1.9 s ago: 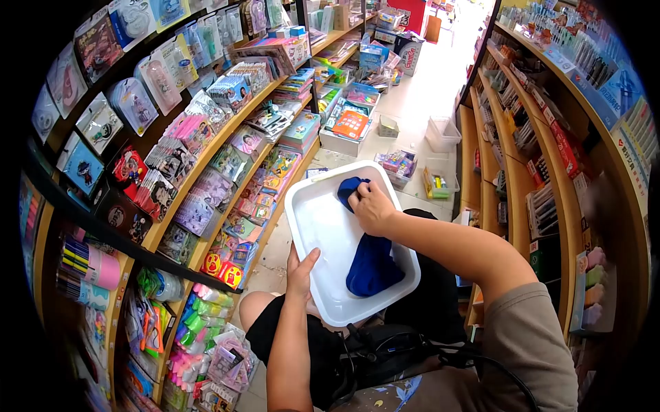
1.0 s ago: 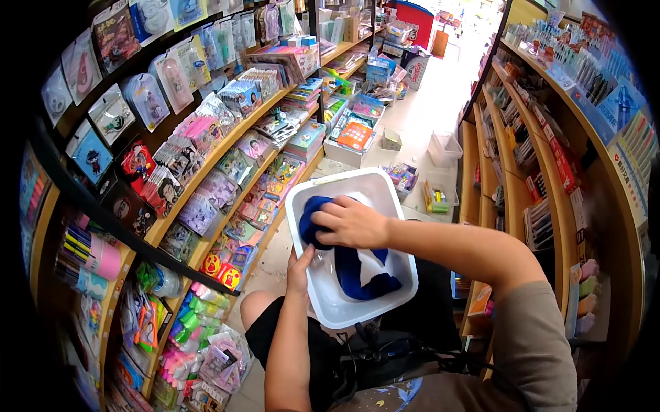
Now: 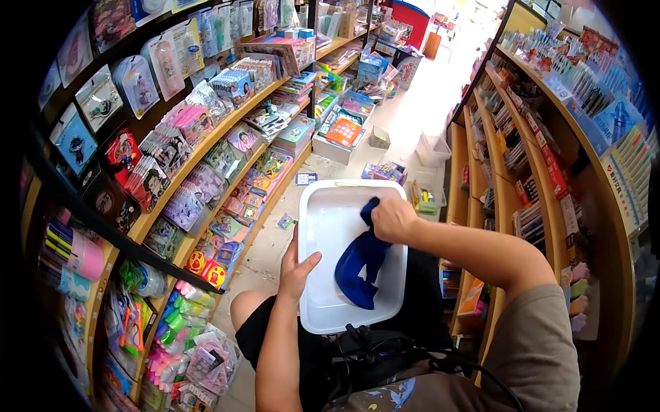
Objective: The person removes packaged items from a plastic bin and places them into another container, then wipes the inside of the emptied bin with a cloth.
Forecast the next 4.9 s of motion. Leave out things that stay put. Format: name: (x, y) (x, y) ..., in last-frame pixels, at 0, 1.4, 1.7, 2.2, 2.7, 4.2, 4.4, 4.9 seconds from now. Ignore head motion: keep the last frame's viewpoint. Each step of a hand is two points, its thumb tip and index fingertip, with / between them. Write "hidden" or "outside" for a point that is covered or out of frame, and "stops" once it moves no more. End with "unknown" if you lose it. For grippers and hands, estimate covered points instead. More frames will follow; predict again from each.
white plastic bin: (352, 255) (354, 251) (351, 248) (351, 248) (350, 255) (328, 230) (331, 227) (297, 205)
blue cloth: (360, 257) (342, 261) (352, 281) (350, 257) (351, 289) (329, 291) (335, 292) (395, 221)
left hand: (320, 254)/(310, 227) (313, 253)/(309, 234) (307, 249)/(308, 234) (313, 250)/(310, 232) (317, 257)/(310, 235) (301, 236)/(282, 217) (309, 233)/(287, 213) (281, 230)/(266, 214)
right hand: (379, 221)/(384, 224) (321, 233)/(313, 211) (337, 303)/(326, 296) (349, 223)/(340, 203) (375, 272)/(378, 265) (329, 292)/(320, 293) (335, 294)/(328, 294) (405, 213)/(394, 211)

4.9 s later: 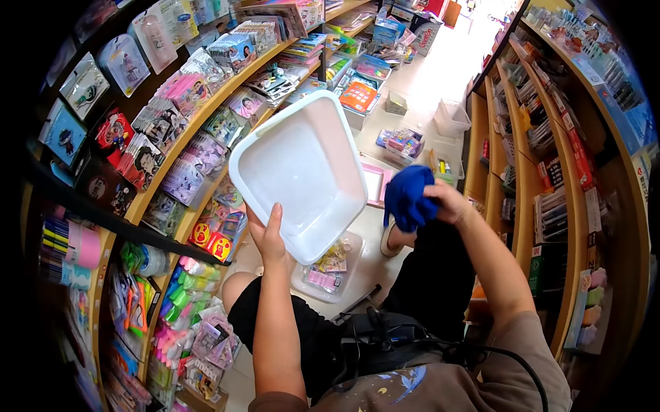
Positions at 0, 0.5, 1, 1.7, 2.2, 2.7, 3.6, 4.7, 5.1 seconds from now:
white plastic bin: (298, 177) (286, 173) (286, 189) (299, 187) (315, 191) (348, 206) (310, 183) (286, 182) (290, 174)
blue cloth: (409, 198) (421, 148) (298, 116) (310, 179) (308, 223) (333, 257) (317, 245) (384, 191) (406, 155)
left hand: (279, 206)/(263, 187) (259, 206)/(249, 192) (257, 204)/(254, 194) (252, 207)/(272, 196) (265, 208)/(282, 198) (318, 221)/(296, 193) (274, 205)/(268, 193) (251, 209)/(252, 199) (252, 210)/(251, 195)
right hand: (422, 189)/(409, 186) (435, 120)/(429, 116) (333, 85)/(324, 51) (344, 165)/(327, 136) (323, 251)/(309, 234) (341, 260)/(341, 257) (316, 256)/(322, 241) (398, 195)/(390, 192) (409, 175)/(418, 136)

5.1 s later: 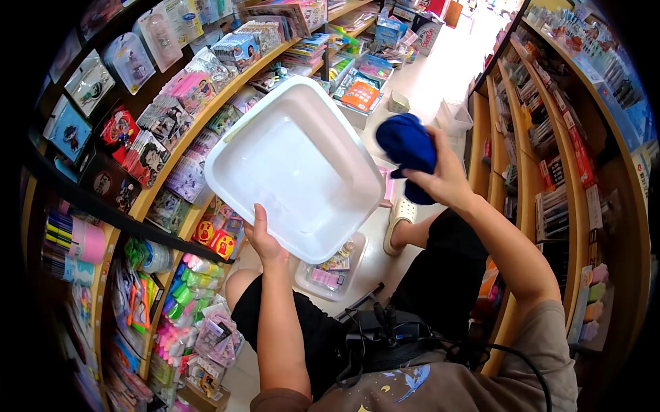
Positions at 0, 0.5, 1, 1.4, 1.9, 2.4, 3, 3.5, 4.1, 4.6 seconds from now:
white plastic bin: (295, 170) (324, 179) (347, 209) (312, 184) (318, 182) (306, 184) (334, 200) (335, 198) (313, 189) (302, 179)
blue cloth: (408, 151) (268, 171) (336, 248) (394, 242) (285, 168) (303, 237) (365, 224) (361, 144) (353, 229) (326, 257)
left hand: (257, 205)/(256, 191) (252, 210)/(269, 190) (301, 219)/(295, 192) (271, 212)/(269, 188) (265, 208)/(271, 188) (250, 210)/(267, 193) (295, 212)/(288, 193) (307, 207)/(290, 184) (286, 208)/(267, 186) (264, 208)/(255, 192)
right hand: (411, 171)/(420, 133) (268, 200)/(255, 169) (328, 279)/(322, 278) (376, 266)/(374, 265) (299, 181)/(287, 153) (328, 259)/(310, 252) (363, 246)/(365, 244) (358, 165)/(356, 160) (353, 231)/(346, 230) (329, 256)/(314, 255)

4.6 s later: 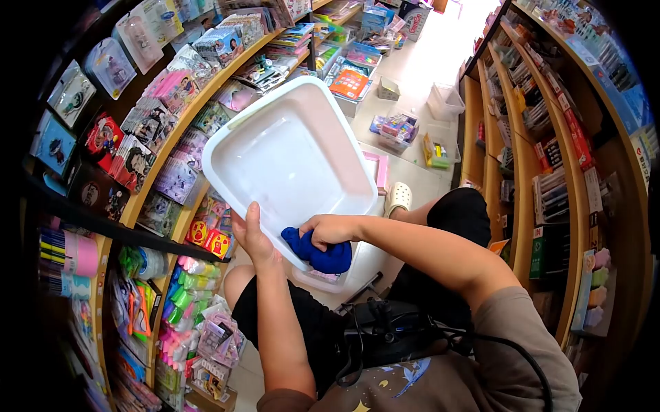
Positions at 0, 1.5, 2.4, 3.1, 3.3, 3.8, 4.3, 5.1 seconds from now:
white plastic bin: (291, 172) (269, 158) (284, 161) (282, 162) (296, 170) (328, 180) (331, 193) (293, 173)
blue cloth: (321, 251) (288, 231) (318, 253) (417, 160) (399, 130) (264, 180) (330, 261) (399, 229)
left hand: (252, 205)/(243, 189) (220, 212)/(233, 190) (235, 204)/(246, 189) (230, 202)/(243, 186) (246, 199)/(258, 183) (251, 205)/(277, 187) (269, 206)/(278, 191) (251, 201)/(250, 187)
right hand: (324, 250)/(308, 250) (292, 244)/(280, 216) (324, 268)/(313, 268) (421, 164)/(423, 142) (406, 144)/(407, 110) (272, 188)/(253, 164) (325, 263)/(309, 256) (391, 243)/(387, 237)

